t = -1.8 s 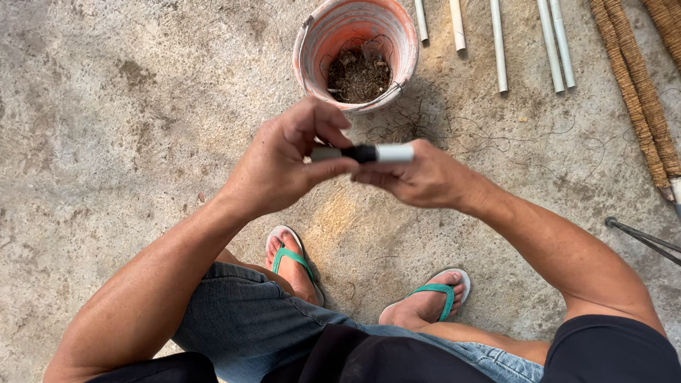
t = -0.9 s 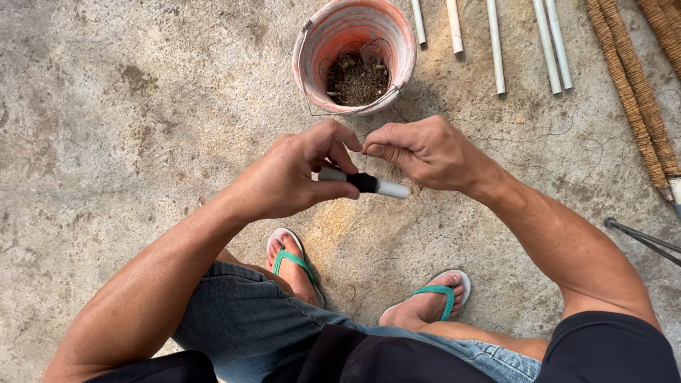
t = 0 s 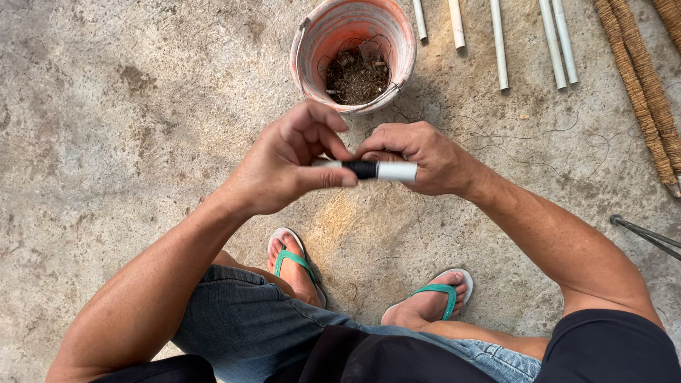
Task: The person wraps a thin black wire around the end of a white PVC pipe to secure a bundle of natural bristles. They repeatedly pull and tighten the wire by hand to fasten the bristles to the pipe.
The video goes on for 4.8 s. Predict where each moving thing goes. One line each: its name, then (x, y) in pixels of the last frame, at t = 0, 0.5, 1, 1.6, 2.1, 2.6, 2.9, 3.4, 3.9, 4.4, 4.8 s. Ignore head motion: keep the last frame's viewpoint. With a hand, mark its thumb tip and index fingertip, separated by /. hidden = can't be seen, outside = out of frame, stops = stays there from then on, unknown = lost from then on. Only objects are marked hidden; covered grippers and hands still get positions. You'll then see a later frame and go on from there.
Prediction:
short white PVC pipe wound with black wire: (363, 169) (352, 138) (342, 128) (321, 117) (308, 115) (321, 120) (328, 125) stops
tangle of thin black wire: hidden hidden (379, 166) (364, 150) (362, 143) (357, 146) (357, 143) stops
left hand: (348, 178)/(344, 133) (352, 163)/(345, 108) (340, 152)/(346, 122) (335, 136)/(330, 118) (331, 127)/(319, 111) (344, 135)/(328, 117) (348, 141)/(334, 119) (347, 144)/(336, 117) (345, 141)/(334, 114) (348, 146)/(337, 121) (346, 147)/(339, 121)
right hand: (366, 168)/(360, 159) (358, 150)/(353, 152) (365, 160)/(351, 147) (380, 151)/(373, 141) (393, 152)/(387, 139) (373, 149)/(376, 132) (362, 154)/(366, 140) (364, 152)/(363, 141) (360, 173)/(363, 159) (362, 157)/(367, 142) (367, 152)/(372, 147)

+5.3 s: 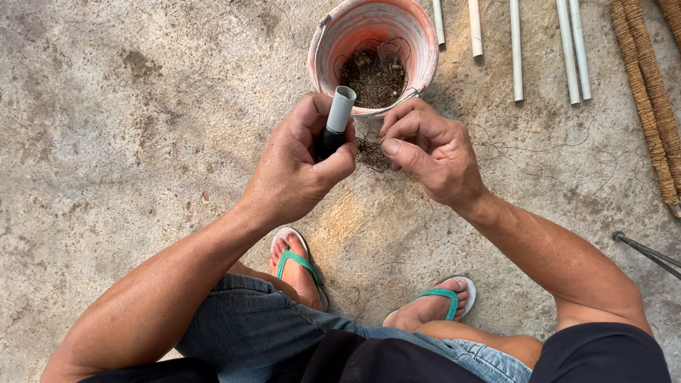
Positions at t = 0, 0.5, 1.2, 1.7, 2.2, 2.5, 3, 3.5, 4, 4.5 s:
right hand: (393, 147)/(390, 150) (370, 163)/(375, 148) (394, 157)/(392, 138) (372, 158)/(371, 143) (374, 159)/(375, 146) (381, 156)/(383, 145) (374, 170)/(381, 153) (374, 159)/(378, 148) (374, 166)/(381, 157) (373, 160)/(379, 150)

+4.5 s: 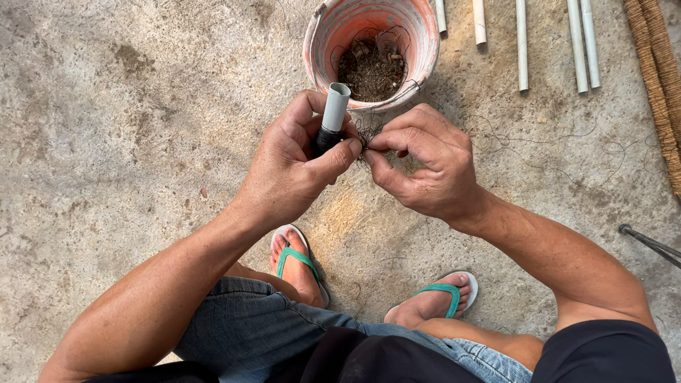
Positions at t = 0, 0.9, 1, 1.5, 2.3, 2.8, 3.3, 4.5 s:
right hand: (370, 156)/(376, 147) (372, 155)/(382, 148) (372, 152)/(383, 148) (383, 143)/(385, 144) (372, 154)/(376, 146) (378, 156)/(381, 150) (400, 148)/(402, 148) (377, 151)/(377, 142)

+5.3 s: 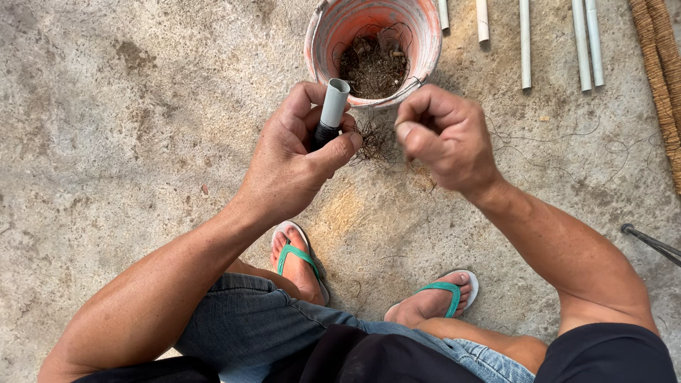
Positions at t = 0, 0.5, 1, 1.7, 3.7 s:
short white PVC pipe wound with black wire: (329, 124) (326, 123) (330, 125) (328, 125) (311, 121)
tangle of thin black wire: (371, 138) (368, 140) (363, 136) (365, 135) (430, 122)
right hand: (405, 123)/(404, 131) (425, 88)/(429, 72) (374, 148)/(373, 134) (380, 143)/(382, 140) unknown

